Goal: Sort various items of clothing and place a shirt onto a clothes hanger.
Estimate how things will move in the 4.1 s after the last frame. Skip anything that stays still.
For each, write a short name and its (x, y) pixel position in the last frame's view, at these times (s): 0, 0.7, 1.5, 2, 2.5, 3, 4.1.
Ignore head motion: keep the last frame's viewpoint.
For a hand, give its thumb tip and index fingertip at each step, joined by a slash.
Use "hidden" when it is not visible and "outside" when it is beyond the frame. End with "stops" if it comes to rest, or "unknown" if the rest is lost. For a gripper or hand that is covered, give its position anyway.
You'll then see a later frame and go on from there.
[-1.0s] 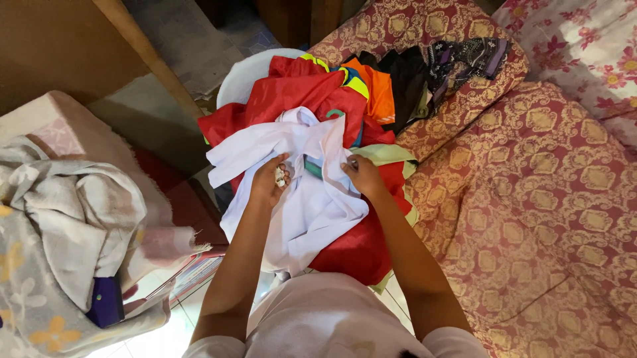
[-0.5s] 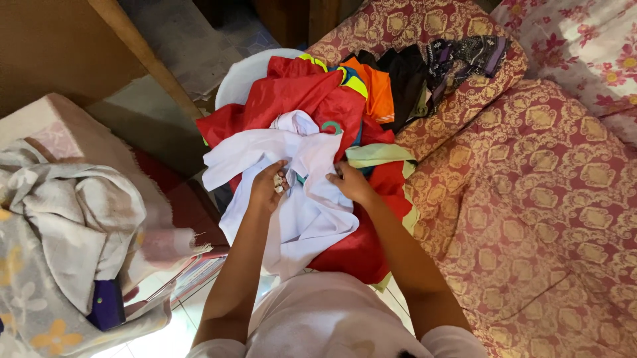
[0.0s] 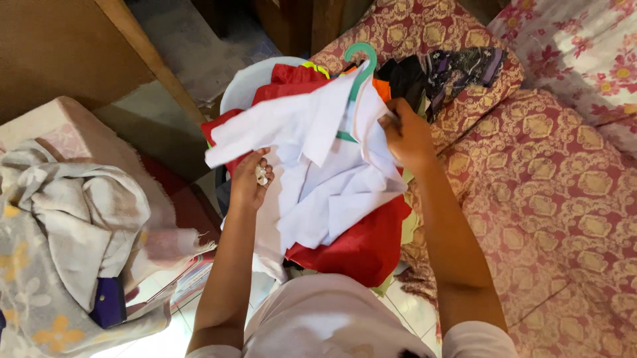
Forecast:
white collared shirt: (317, 167) (299, 187) (308, 188) (300, 184) stops
green plastic hanger: (351, 101) (321, 135) (333, 147) stops
crumpled white paper scraps: (262, 173) (267, 168) (273, 163) (263, 178) (283, 185) (296, 189) outside
left hand: (260, 152)/(266, 153) (252, 158)/(257, 158) (291, 159)/(292, 160) (244, 158)/(268, 155) (262, 169)/(278, 168) (273, 176)/(291, 178) outside
right hand: (383, 119)/(388, 109) (329, 148)/(337, 135) (358, 153)/(373, 136) (298, 171)/(297, 164) (297, 191)/(292, 178) (314, 197)/(313, 181) outside

